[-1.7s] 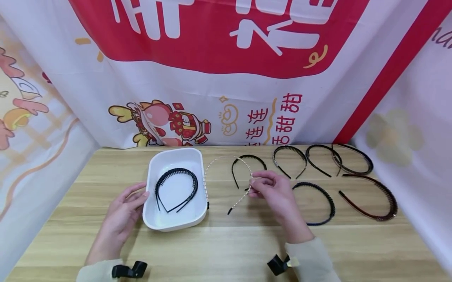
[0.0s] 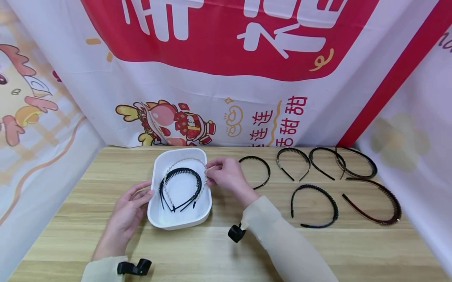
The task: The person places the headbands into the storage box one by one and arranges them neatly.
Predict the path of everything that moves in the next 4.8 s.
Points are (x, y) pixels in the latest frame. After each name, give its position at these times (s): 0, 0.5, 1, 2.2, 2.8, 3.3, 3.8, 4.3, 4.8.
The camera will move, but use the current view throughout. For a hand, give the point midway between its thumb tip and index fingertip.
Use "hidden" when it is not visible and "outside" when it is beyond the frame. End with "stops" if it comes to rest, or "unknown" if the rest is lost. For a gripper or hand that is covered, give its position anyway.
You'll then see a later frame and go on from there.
pearl beaded headband: (185, 180) (181, 181) (180, 182) (178, 184) stops
right hand: (203, 170) (196, 170) (195, 169) (193, 171) (193, 173) stops

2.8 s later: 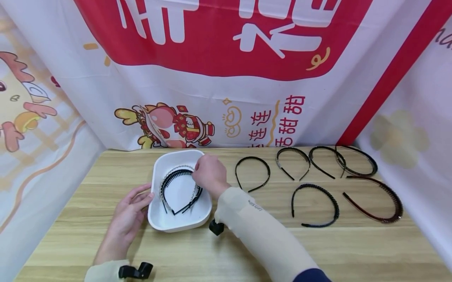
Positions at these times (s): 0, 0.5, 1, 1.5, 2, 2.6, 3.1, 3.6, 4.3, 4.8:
right hand: (193, 175) (195, 176) (195, 177) (195, 177) (193, 177) (196, 171) (228, 174) (259, 176) (266, 177) (264, 178)

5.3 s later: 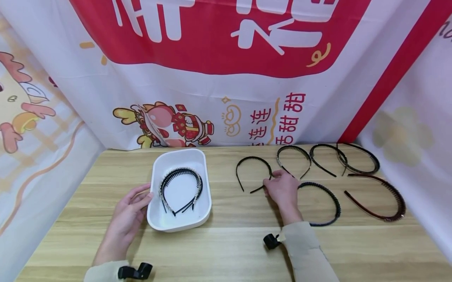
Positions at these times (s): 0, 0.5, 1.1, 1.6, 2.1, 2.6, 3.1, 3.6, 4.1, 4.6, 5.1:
thin black headband: (254, 172) (254, 174) (254, 174) (254, 172) (253, 174) (251, 175) (248, 175) (248, 176) (247, 175) (246, 171) (241, 170)
right hand: (267, 177) (266, 177) (266, 178) (267, 176) (267, 176) (264, 175) (262, 176) (262, 176) (261, 175) (260, 173) (256, 172)

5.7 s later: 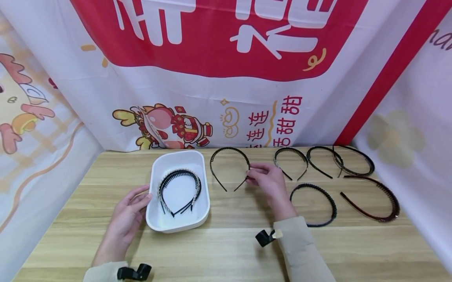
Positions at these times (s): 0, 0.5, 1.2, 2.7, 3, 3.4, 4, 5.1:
thin black headband: (230, 167) (224, 166) (211, 169) (195, 173) (191, 175) (189, 177) (180, 179) (176, 185)
right hand: (245, 169) (239, 168) (226, 169) (211, 172) (208, 173) (205, 173) (195, 174) (188, 176)

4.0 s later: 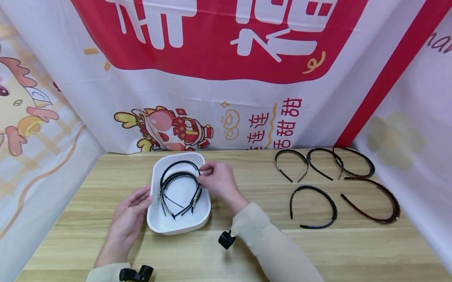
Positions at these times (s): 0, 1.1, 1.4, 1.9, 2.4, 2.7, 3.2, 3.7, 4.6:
right hand: (196, 175) (189, 178) (190, 179) (192, 179) (193, 179) (192, 179) (190, 177) (219, 183) (275, 199)

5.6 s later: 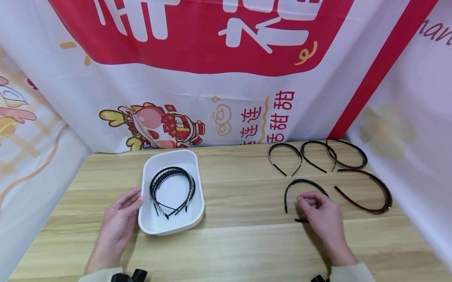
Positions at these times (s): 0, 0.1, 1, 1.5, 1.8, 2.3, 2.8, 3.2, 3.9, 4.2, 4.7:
right hand: (295, 197) (296, 198) (318, 200) (321, 203) (321, 203) (320, 202) (322, 201) (324, 200) (321, 202) stops

